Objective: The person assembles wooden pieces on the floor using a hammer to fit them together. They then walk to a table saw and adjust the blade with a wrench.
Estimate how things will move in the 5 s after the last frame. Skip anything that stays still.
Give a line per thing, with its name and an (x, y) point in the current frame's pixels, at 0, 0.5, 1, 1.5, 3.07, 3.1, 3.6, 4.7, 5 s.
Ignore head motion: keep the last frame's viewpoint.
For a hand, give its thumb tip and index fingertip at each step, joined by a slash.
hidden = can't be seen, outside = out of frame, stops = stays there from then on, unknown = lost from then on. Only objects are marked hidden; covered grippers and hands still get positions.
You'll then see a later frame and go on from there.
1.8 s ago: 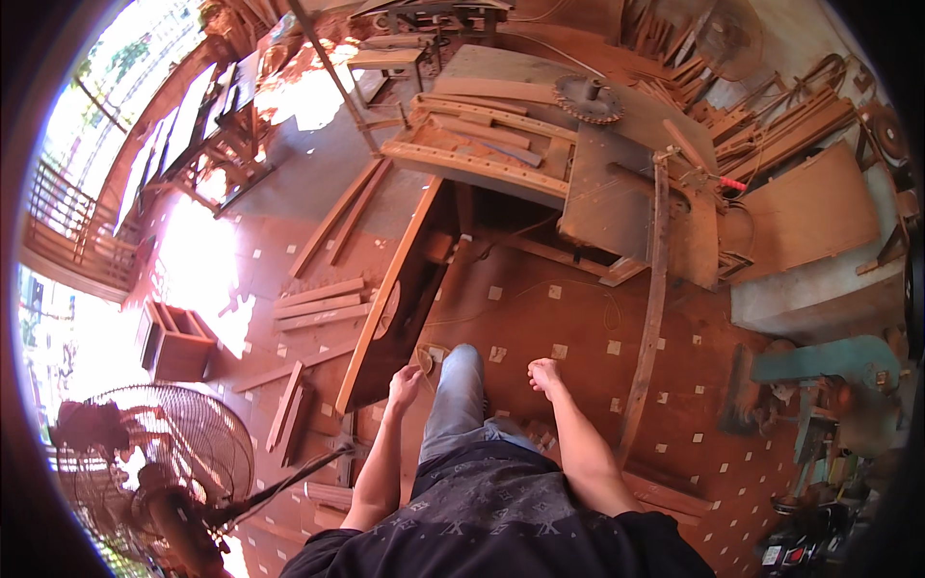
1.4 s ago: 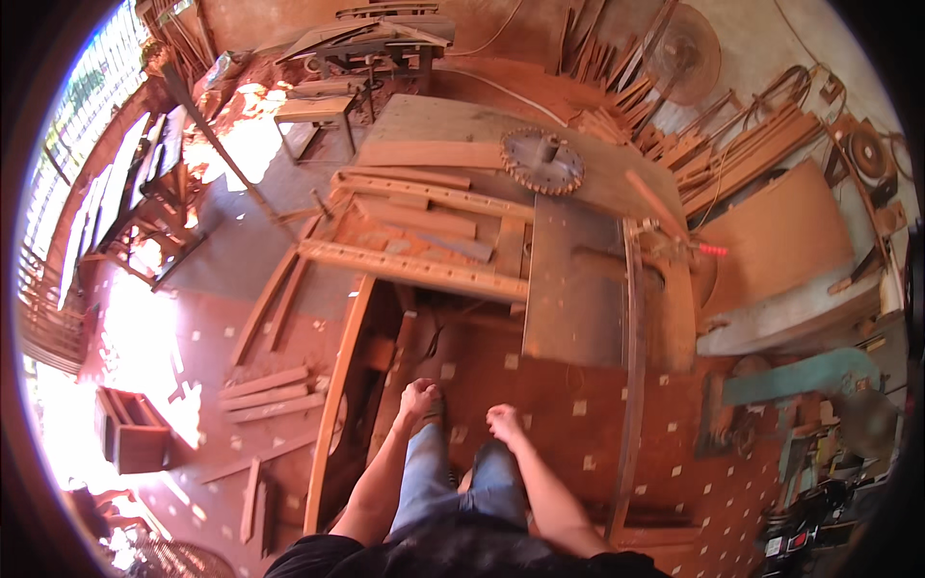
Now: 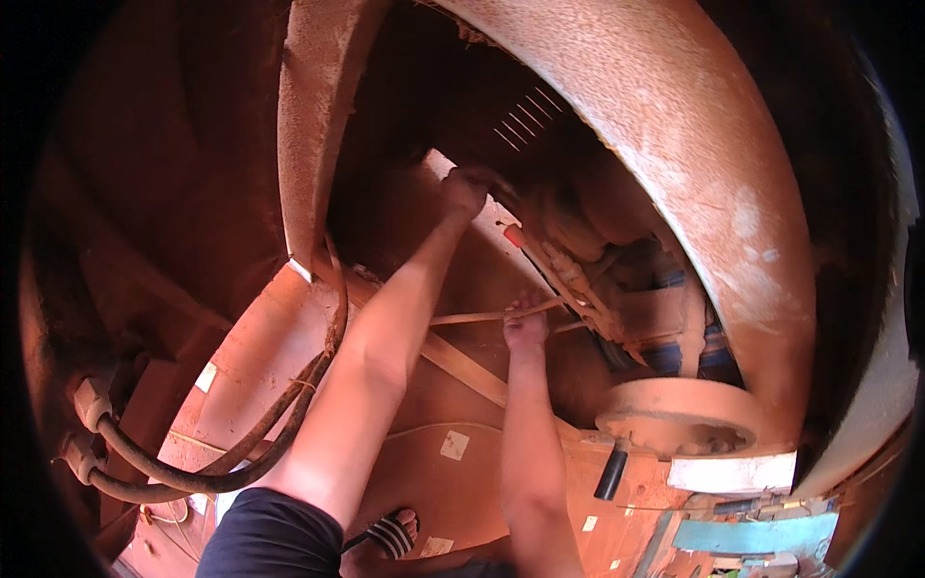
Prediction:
adjustable wrench: hidden hidden hidden hidden hidden hidden (775, 463) (817, 104) (794, 86)
left hand: (482, 180)/(486, 174) (482, 179)/(488, 171) (498, 184)/(500, 175) (504, 187)/(495, 187) unknown
right hand: (537, 295)/(533, 289) (550, 276)/(544, 270) (558, 275)/(546, 271) (536, 296)/(531, 293) (848, 478)/(841, 479) (836, 475)/(832, 474) (792, 470)/(788, 464) (837, 89)/(834, 81) (795, 52)/(787, 43)

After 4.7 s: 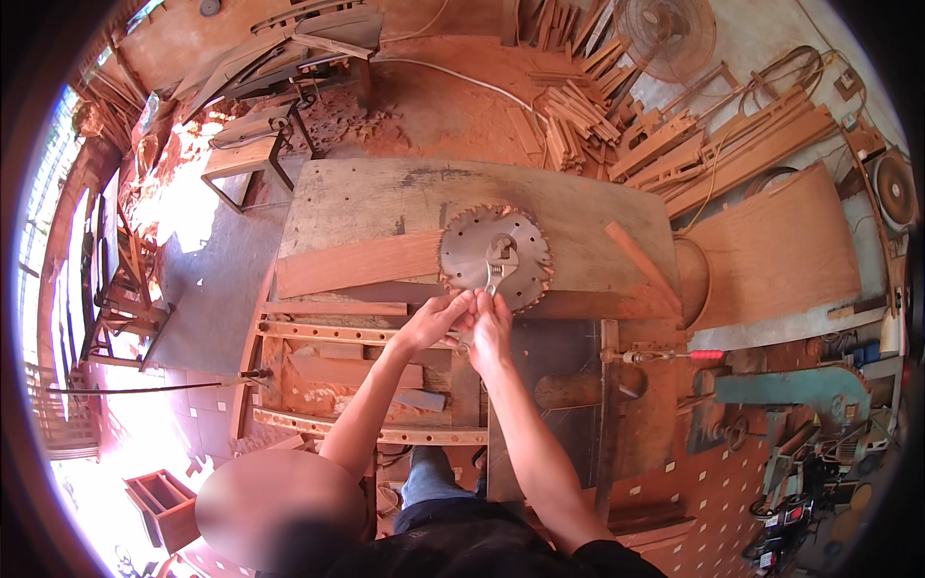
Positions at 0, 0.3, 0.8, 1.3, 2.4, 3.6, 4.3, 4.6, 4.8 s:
adjustable wrench: (496, 272) (481, 262) (482, 252) (482, 251) (524, 424) (536, 432) stops
left hand: (471, 293)/(475, 306) (452, 263)/(461, 276) (448, 241)/(455, 248) (445, 240)/(458, 246) (487, 244)/(476, 248) (512, 256)/(502, 233) (515, 261)/(502, 236) stops
right hand: (483, 290)/(476, 294) (463, 265)/(454, 270) (467, 245)/(451, 241) (459, 239)/(443, 236) (529, 439)/(535, 429) (500, 236)/(512, 228) (513, 243)/(516, 231) (509, 241)/(516, 232) (514, 246)/(517, 238)

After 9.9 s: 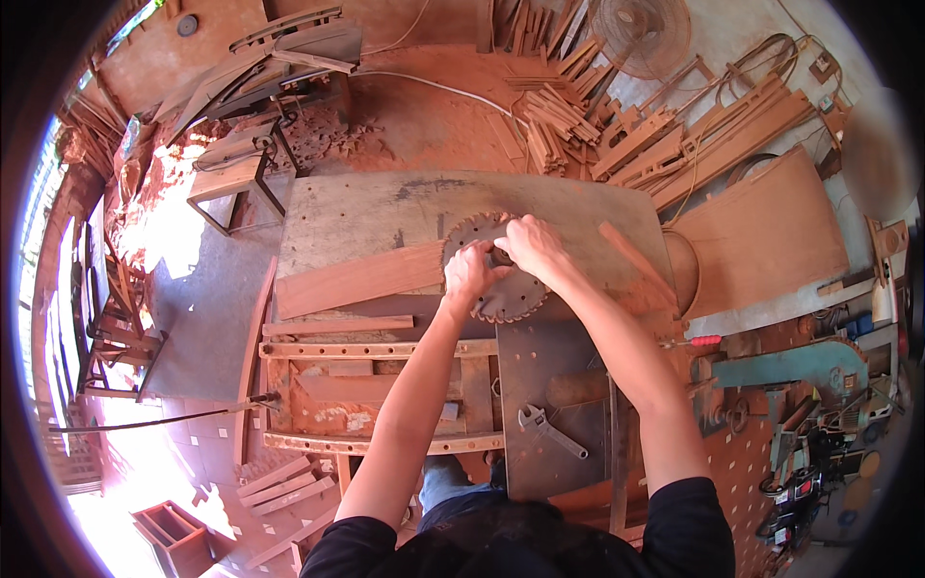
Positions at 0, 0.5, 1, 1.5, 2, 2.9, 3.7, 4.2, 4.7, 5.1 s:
silver circular saw blade: (496, 269) (496, 269) (496, 269) (496, 269) (496, 269) (496, 269) (495, 268) (496, 267) (499, 263) (504, 247)
dark metal spindle bolt: (502, 253) (501, 253) (510, 251) (540, 267) (599, 409) (584, 437) stops
cylindrical metal spacer sleeve: (496, 259) (497, 259) (507, 257) (504, 253) (560, 316) (547, 384) stops
left hand: (508, 272)/(492, 247) (508, 274)/(494, 249) (509, 272)/(498, 250) (503, 270)/(495, 252) (550, 334)/(552, 307) (437, 275)/(421, 259) (434, 265)/(439, 263) (434, 254)/(438, 259) (433, 252)/(438, 256) (429, 239)/(435, 242)
right hand: (508, 253)/(513, 241) (511, 251)/(513, 243) (522, 244)/(514, 243) (545, 275)/(542, 265) (597, 418)/(605, 415) (561, 278)/(569, 270) (549, 277)/(546, 272) (551, 279)/(548, 275) (556, 272)/(554, 269) (570, 249)/(567, 243)

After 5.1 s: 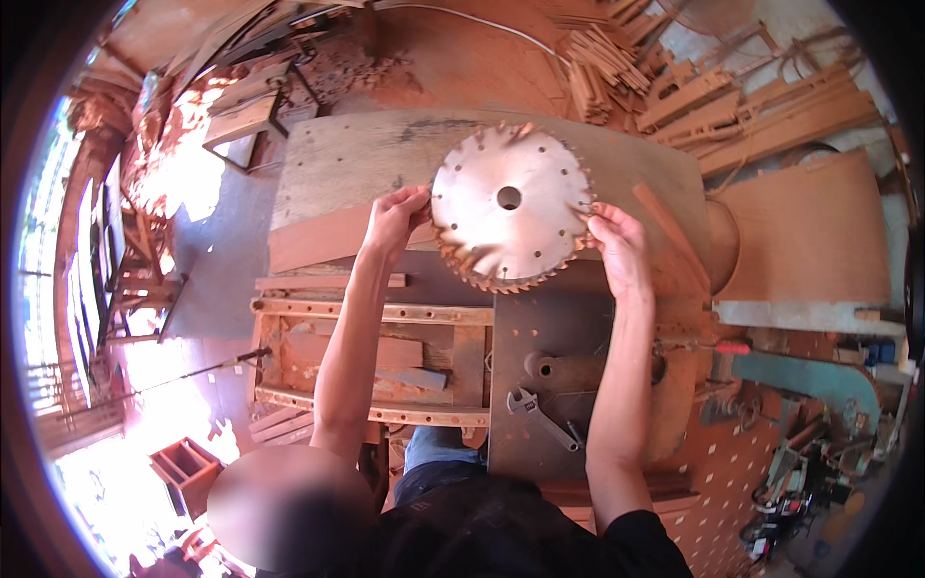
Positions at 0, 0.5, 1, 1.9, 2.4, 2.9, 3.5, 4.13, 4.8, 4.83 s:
silver circular saw blade: (510, 204) (356, 262) (357, 215) (341, 219) stops
left hand: (424, 188)/(432, 192) (293, 253)/(300, 251) (306, 197)/(309, 198) (423, 469)/(421, 459) (409, 487)/(409, 484) (394, 452)/(393, 453) (380, 442)/(378, 442) (376, 456)/(375, 455) (376, 479)/(373, 472) (373, 481)/(370, 473)
right hand: (590, 214)/(588, 206) (419, 278)/(418, 272) (404, 229)/(402, 232) (405, 384)/(402, 378) (400, 471)/(399, 464) (425, 475)/(426, 470) (443, 474)/(445, 469) (434, 468)/(437, 463) (384, 476)/(377, 476) (384, 480)/(376, 479)

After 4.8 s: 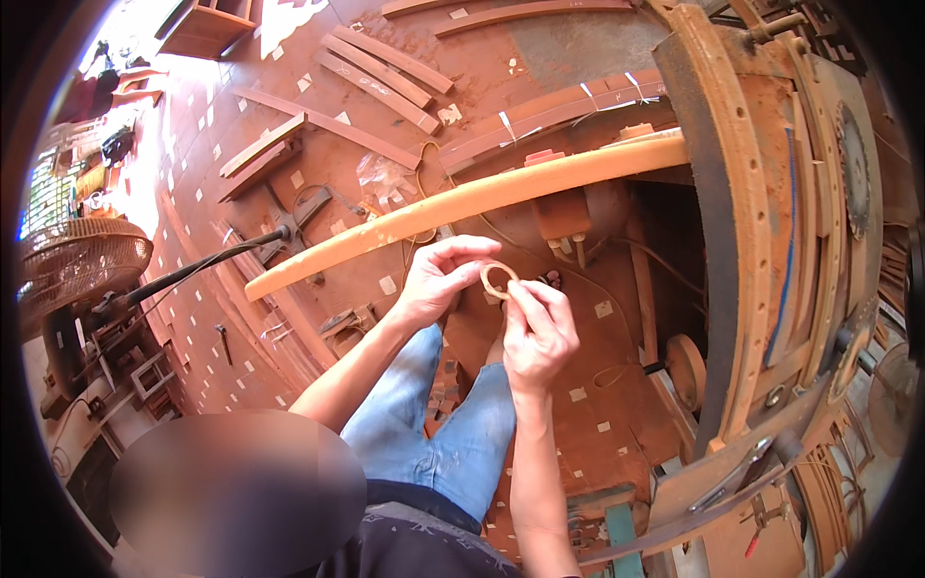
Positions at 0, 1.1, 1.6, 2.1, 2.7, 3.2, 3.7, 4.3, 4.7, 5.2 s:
silver circular saw blade: (854, 171) (854, 171) (854, 171) (854, 171) (854, 171) (854, 171) (854, 171) (854, 171) (856, 177) (825, 146)
thin metal spacer ring: (499, 280) (503, 318) (495, 290) hidden hidden hidden hidden hidden hidden hidden
thin metal spacer ring: hidden hidden hidden hidden (561, 327) (874, 347) (864, 356) (862, 360) hidden hidden
left hand: (476, 261)/(485, 248) (453, 238)/(449, 231) (430, 220)/(421, 216) (405, 238)/(405, 240) (547, 312)/(548, 318) (877, 344)/(873, 329) (859, 351)/(863, 352) (857, 356)/(868, 354) (863, 160)/(862, 136) (817, 91)/(803, 84)
right hand: (514, 293)/(515, 281) (509, 322)/(505, 327) (500, 296)/(497, 300) (463, 213)/(457, 220) (591, 345)/(577, 342) (741, 476)/(734, 465) (783, 447)/(779, 440) (785, 444)/(783, 437) (783, 456)/(780, 449) (802, 428)/(795, 421)

